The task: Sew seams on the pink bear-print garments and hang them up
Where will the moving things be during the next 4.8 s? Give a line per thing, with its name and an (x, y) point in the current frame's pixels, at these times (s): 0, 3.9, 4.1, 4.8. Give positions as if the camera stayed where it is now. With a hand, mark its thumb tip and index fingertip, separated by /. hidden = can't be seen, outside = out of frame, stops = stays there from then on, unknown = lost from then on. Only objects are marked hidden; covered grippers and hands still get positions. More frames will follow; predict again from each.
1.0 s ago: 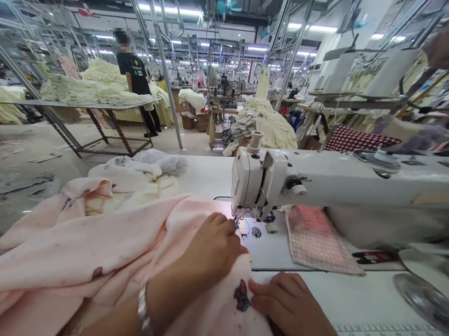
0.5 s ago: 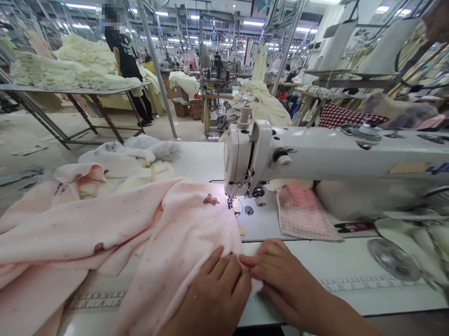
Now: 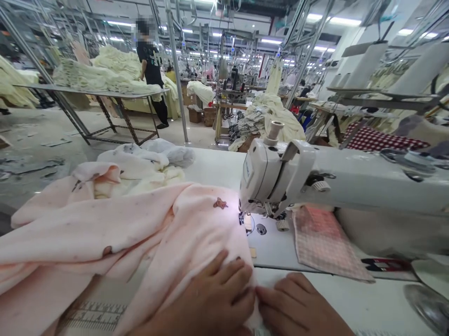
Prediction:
pink bear-print garment: (133, 247) (94, 290) (111, 268) (120, 259)
left hand: (257, 318)/(253, 295) (219, 223)/(225, 230) (223, 224)/(228, 230) (225, 229)/(227, 220)

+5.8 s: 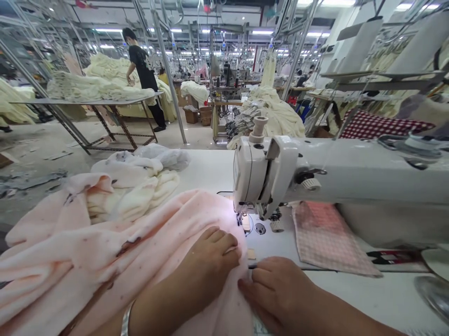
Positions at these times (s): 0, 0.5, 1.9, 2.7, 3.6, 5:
pink bear-print garment: (133, 252) (140, 247) (123, 235) (129, 247) (122, 252) (124, 240)
left hand: (231, 257)/(240, 259) (232, 237)/(242, 238) (228, 215)/(231, 214) (240, 271)/(242, 270) (232, 277)/(240, 259) (234, 229)/(236, 218)
right hand: (252, 290)/(250, 295) (246, 273)/(241, 271) (248, 259)/(240, 254) (254, 262)/(252, 268) (253, 271)/(251, 278) (247, 240)/(240, 241)

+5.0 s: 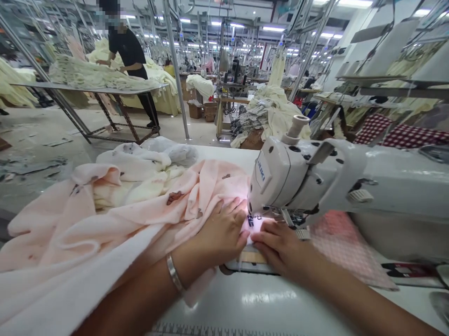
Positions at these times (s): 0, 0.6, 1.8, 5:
pink bear-print garment: (133, 238) (136, 233) (135, 223) (135, 132)
left hand: (246, 233)/(248, 220) (251, 242)/(248, 252) (234, 226)/(240, 225) unknown
right hand: (260, 245)/(252, 245) (261, 254)/(251, 252) (274, 229)/(265, 224) unknown

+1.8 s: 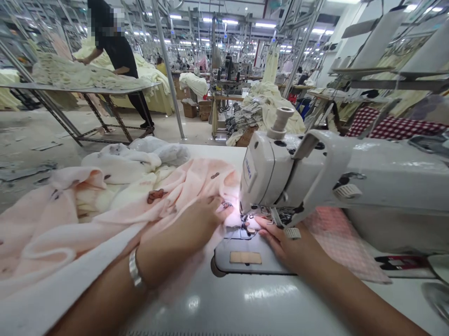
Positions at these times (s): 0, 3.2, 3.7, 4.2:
pink bear-print garment: (123, 229) (121, 133) stops
pink bear-print garment: hidden outside (73, 274) (123, 262)

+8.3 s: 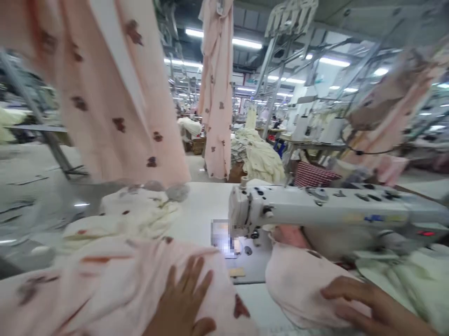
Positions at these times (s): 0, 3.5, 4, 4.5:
pink bear-print garment: (126, 289) (156, 278) (169, 275) (164, 251)
pink pocket fabric piece: (309, 280) (320, 284) stops
left hand: (209, 308)/(213, 268) (241, 282)/(234, 264) (235, 291)/(235, 265) (224, 240)/(226, 227)

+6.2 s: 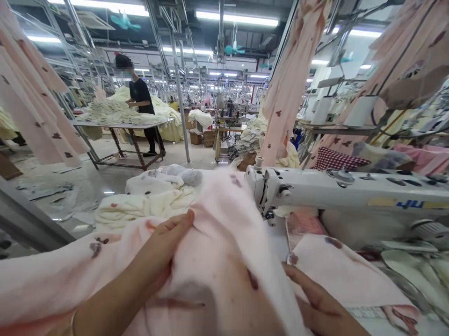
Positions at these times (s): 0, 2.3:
pink bear-print garment: (189, 261) (152, 257)
left hand: (201, 224)/(206, 234) (238, 243)/(237, 241)

